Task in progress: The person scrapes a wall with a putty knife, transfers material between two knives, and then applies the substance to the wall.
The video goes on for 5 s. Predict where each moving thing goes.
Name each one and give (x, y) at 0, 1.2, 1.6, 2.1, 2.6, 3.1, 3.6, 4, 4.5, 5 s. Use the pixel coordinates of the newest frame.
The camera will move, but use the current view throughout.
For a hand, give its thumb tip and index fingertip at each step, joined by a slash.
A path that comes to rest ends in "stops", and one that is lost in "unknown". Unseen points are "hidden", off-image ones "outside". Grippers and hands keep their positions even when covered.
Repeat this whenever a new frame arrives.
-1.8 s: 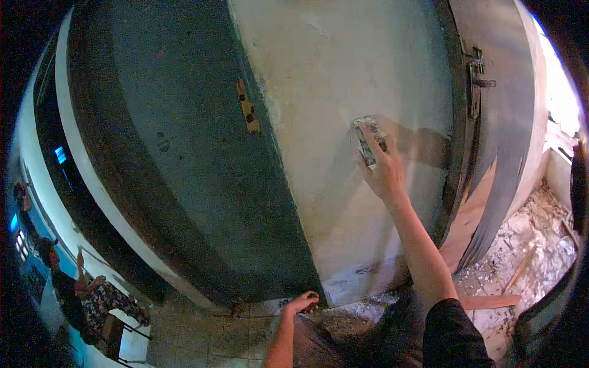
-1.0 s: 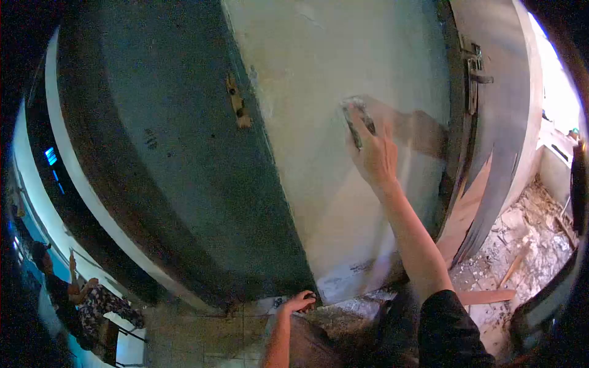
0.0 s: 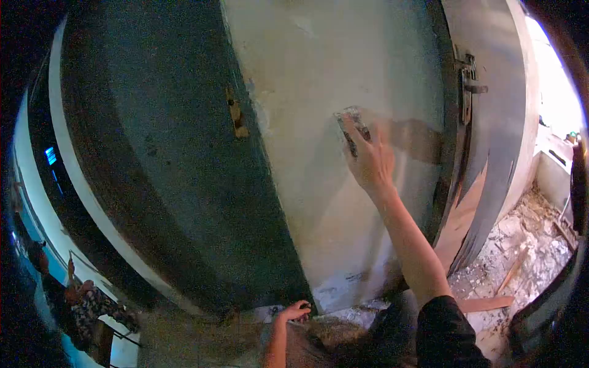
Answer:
putty-smeared rectangular metal scraper: (353, 131) (337, 109) (347, 128) (355, 126) (352, 119) (354, 125) (357, 108) (354, 113) (354, 115) (353, 128)
dark rectangular scraper blade: (304, 307) (309, 312) (310, 313) (311, 313) (310, 314) (310, 312) (313, 315) stops
left hand: (311, 310)/(310, 305) (314, 316)/(313, 310) (315, 318)/(314, 310) (314, 319)/(314, 312) (315, 318)/(314, 311) (315, 317)/(314, 309) (318, 320)/(317, 312) stops
right hand: (352, 141)/(347, 117) (336, 125)/(337, 99) (346, 139)/(343, 116) (351, 140)/(349, 114) (350, 130)/(345, 104) (352, 135)/(346, 113) (355, 121)/(349, 98) (352, 126)/(347, 104) (352, 127)/(349, 106) (351, 139)/(349, 116)

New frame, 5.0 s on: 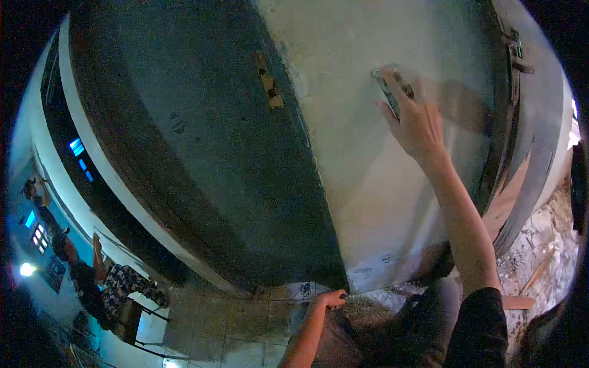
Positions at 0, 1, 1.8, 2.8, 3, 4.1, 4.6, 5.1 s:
putty-smeared rectangular metal scraper: (392, 90) (395, 90) (385, 84) (381, 72) (390, 93) (403, 117) (387, 284) (382, 282)
dark rectangular scraper blade: (342, 296) (343, 296) (345, 296) (347, 295) (347, 297) (343, 297) (343, 296) (369, 293)
left hand: (345, 302)/(346, 295) (345, 302)/(347, 294) (348, 303)/(349, 297) (349, 302)/(350, 294) (349, 303)/(350, 295) (345, 303)/(347, 294) (345, 301)/(344, 291) (371, 293)/(369, 287)
right hand: (390, 104)/(386, 76) (407, 103)/(385, 72) (401, 102)/(378, 70) (398, 86)/(373, 53) (405, 105)/(381, 73) (412, 127)/(398, 99) (387, 287)/(388, 285) (385, 293)/(379, 272)

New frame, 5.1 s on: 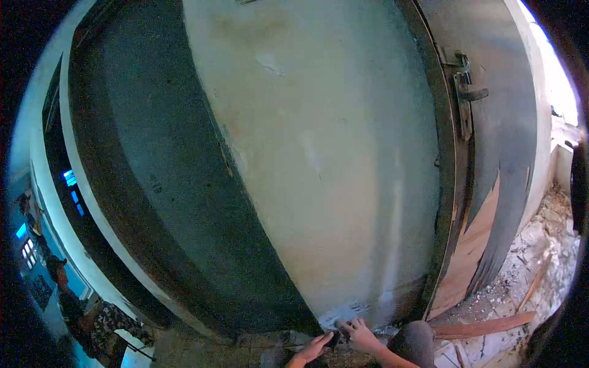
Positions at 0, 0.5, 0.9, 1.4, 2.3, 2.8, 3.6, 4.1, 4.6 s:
putty-smeared rectangular metal scraper: (344, 329) (348, 335) (342, 345) (322, 332) (241, 95) (279, 53) stops
dark rectangular scraper blade: (332, 339) (335, 341) (350, 339) (350, 325) (370, 325) (373, 319) (364, 323) (427, 147) (334, 22)
left hand: (333, 340)/(333, 334) (330, 334)/(332, 333) (341, 348)/(338, 345) (331, 339)/(325, 335) (237, 88)/(231, 77) (279, 34)/(286, 25) (280, 50)/(290, 32) (290, 48)/(300, 32) (279, 46)/(285, 27)
right hand: (348, 339)/(339, 320) (337, 349)/(339, 330) (349, 344)/(351, 337) (359, 322)/(361, 319) (369, 316)/(370, 316) (365, 321)/(369, 317) (357, 325)/(365, 310) (431, 138)/(438, 107) (328, 21)/(328, 11)

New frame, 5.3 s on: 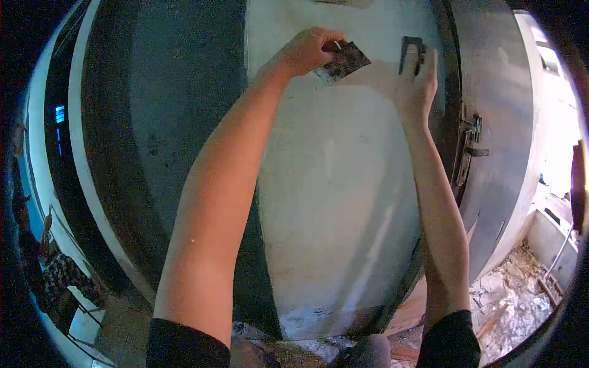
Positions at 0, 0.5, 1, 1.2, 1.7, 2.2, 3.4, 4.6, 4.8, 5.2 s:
putty-smeared rectangular metal scraper: (341, 63) (337, 64) (351, 65) (345, 61) (347, 62) (348, 64) (347, 66) (340, 74) (327, 80) (301, 325)
dark rectangular scraper blade: (411, 55) (381, 65) (419, 59) (426, 57) (436, 57) (434, 61) (375, 52) (377, 53) (420, 101) (340, 336)
left hand: (337, 57)/(345, 44) (334, 55)/(342, 44) (356, 65)/(361, 53) (347, 57)/(352, 44) (349, 54)/(351, 46) (348, 55)/(351, 50) (343, 51)/(348, 49) (338, 66)/(340, 53) (319, 79)/(318, 67) (301, 339)/(303, 333)
right hand: (406, 50)/(408, 48) (380, 59)/(385, 59) (420, 52)/(422, 49) (424, 50)/(426, 45) (435, 51)/(438, 45) (434, 53)/(437, 44) (397, 42)/(394, 34) (377, 53)/(379, 48) (417, 101)/(422, 87) (335, 342)/(342, 325)

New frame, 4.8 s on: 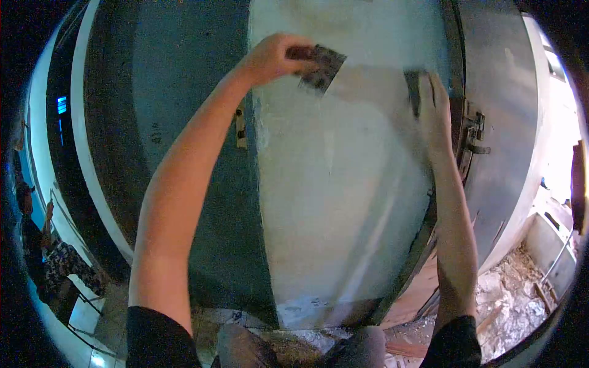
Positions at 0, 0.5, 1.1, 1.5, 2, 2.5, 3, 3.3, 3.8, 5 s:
putty-smeared rectangular metal scraper: (322, 69) (293, 315) (314, 342) (312, 344) (317, 347) (342, 303) (351, 206) (347, 157) (342, 129) (342, 152)
dark rectangular scraper blade: (417, 92) (332, 328) (321, 337) (304, 340) (304, 341) (260, 307) (268, 322) (270, 323) stops
left hand: (315, 68)/(314, 57) (293, 328)/(295, 322) (310, 341)/(310, 338) (312, 341)/(312, 339) (309, 344)/(310, 340) (269, 307)/(268, 307) (275, 329)/(275, 327) (275, 331)/(275, 330) stops
right hand: (414, 92)/(419, 78) (328, 333)/(335, 316) (319, 345)/(315, 331) (316, 353)/(315, 332) (322, 342)/(327, 336) (344, 310)/(350, 300) (353, 200)/(354, 194) (348, 152)/(351, 146) (343, 128)/(349, 124) (346, 163)/(340, 139)

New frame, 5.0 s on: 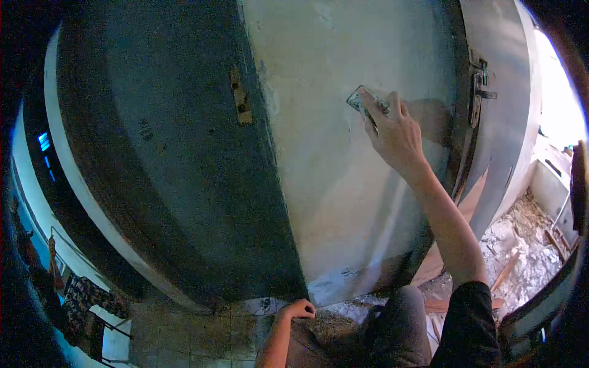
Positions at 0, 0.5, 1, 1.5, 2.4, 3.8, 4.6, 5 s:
putty-smeared rectangular metal scraper: (367, 106) (369, 107) (361, 109) (358, 103) (359, 109) (380, 100) (366, 97) (365, 105)
right hand: (372, 118)/(364, 91) (367, 122)/(358, 95) (359, 124)/(348, 94) (362, 122)/(352, 90) (365, 129)/(356, 97) (384, 114)/(374, 78) (356, 109)/(363, 79) (356, 115)/(361, 84)

